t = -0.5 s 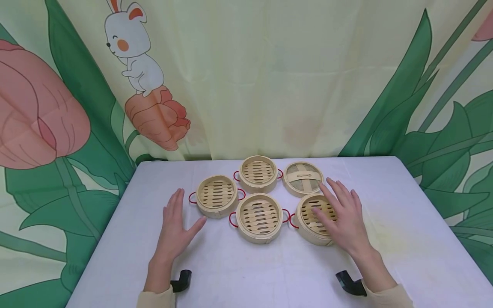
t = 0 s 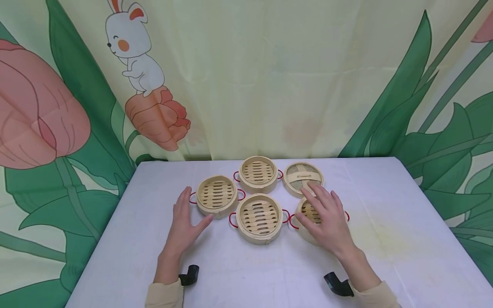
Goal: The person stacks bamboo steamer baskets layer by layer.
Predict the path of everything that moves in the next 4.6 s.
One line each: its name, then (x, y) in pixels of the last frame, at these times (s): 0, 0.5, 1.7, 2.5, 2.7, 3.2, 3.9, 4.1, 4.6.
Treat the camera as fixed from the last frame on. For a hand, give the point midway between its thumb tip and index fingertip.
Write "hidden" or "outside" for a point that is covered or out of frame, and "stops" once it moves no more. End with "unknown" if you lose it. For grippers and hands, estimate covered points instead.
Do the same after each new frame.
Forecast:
bamboo steamer basket with red handles: (259, 217) (259, 217) (259, 217) (258, 218) (257, 219) (257, 220) (254, 209) (248, 202) (237, 188)
right hand: (301, 201) (286, 210) (267, 231) (271, 239) (270, 240) (270, 240) (266, 229) (261, 223) (247, 209)

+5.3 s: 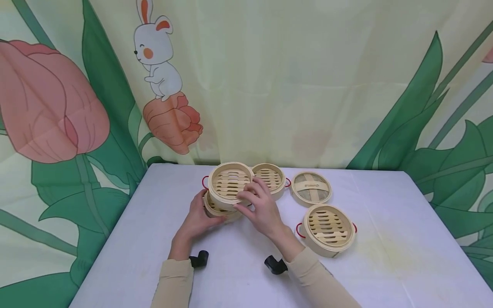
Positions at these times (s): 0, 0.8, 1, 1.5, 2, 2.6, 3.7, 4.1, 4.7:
bamboo steamer basket with red handles: (232, 185) (225, 188) stops
left hand: (219, 204) (217, 204) (218, 205) (218, 204) (218, 204) (210, 203) (214, 194) (216, 195) unknown
right hand: (238, 203) (229, 204) (228, 205) (226, 206) (226, 206) (250, 190) (269, 187) (270, 189) (272, 194)

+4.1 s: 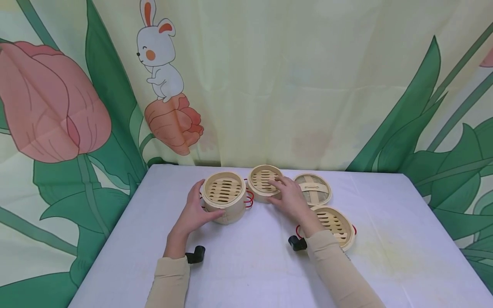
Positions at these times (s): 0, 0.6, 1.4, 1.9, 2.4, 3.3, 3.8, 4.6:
bamboo steamer basket with red handles: (265, 182) (265, 182) (265, 182) (266, 179) (265, 171) (254, 163) (243, 165) (230, 171)
right hand: (270, 191) (272, 195) (270, 193) (270, 190) (269, 183) (257, 177) (246, 179) (232, 186)

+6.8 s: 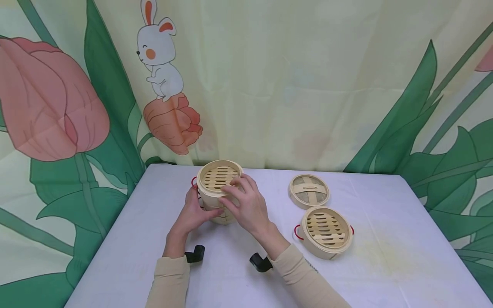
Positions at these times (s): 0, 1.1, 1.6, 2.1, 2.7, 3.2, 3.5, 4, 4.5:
left hand: (214, 196) (207, 185) (212, 183) stops
right hand: (222, 196) (246, 184) (270, 181) (292, 186) (314, 195) (323, 206) (326, 214) (333, 228) (336, 241)

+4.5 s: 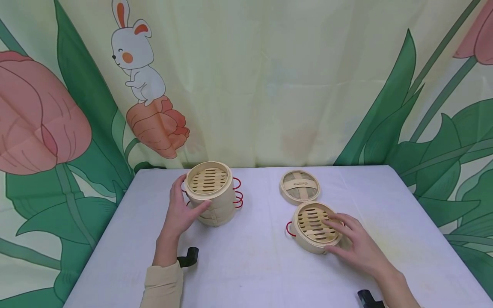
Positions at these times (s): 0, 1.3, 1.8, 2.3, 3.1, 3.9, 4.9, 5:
bamboo steamer basket with red handles: (317, 226) (315, 226) (315, 222) (315, 219) (311, 203) (304, 188) (270, 165) (265, 163)
right hand: (326, 236) (330, 247) (328, 243) (328, 239) (324, 226) (314, 210) (277, 185) (272, 184)

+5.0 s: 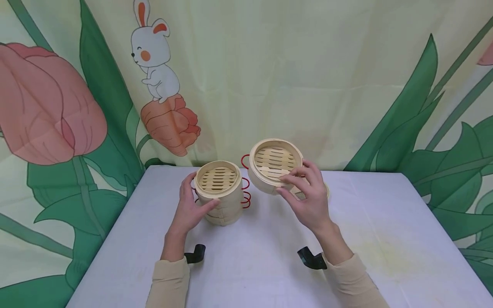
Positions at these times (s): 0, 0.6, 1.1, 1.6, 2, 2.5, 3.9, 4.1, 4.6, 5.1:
bamboo steamer basket with red handles: (276, 164) (252, 159) (240, 158) (223, 162) (215, 167) stops
left hand: (209, 186) (209, 185) (209, 185) (209, 185) (207, 185) (207, 185) (199, 176) (200, 172) (206, 170) (206, 170)
right hand: (282, 186) (257, 179) (244, 176) (226, 179) (217, 183) (213, 184) (288, 176) (296, 177) (307, 185) (315, 190)

